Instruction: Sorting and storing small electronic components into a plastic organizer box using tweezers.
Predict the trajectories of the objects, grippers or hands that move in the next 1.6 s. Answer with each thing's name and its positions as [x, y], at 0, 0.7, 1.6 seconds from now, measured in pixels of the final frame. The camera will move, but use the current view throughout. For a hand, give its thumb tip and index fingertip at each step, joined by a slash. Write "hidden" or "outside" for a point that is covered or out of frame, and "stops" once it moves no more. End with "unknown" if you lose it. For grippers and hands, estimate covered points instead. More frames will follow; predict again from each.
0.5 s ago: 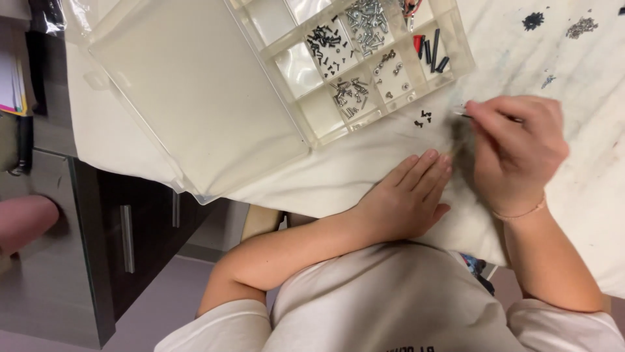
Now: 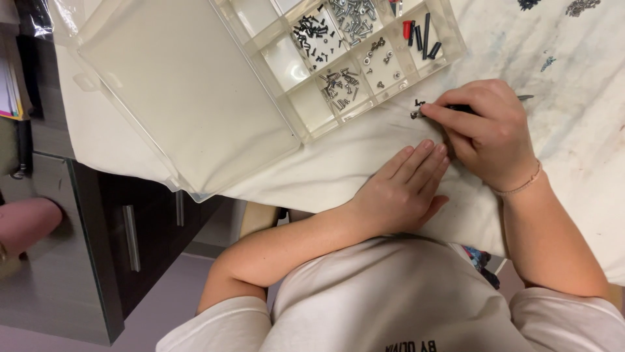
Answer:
black-handled tweezers: [469, 108] [470, 108] [588, 55]
right hand: [445, 106]/[426, 111] [445, 107]/[426, 113] [552, 34]/[541, 25]

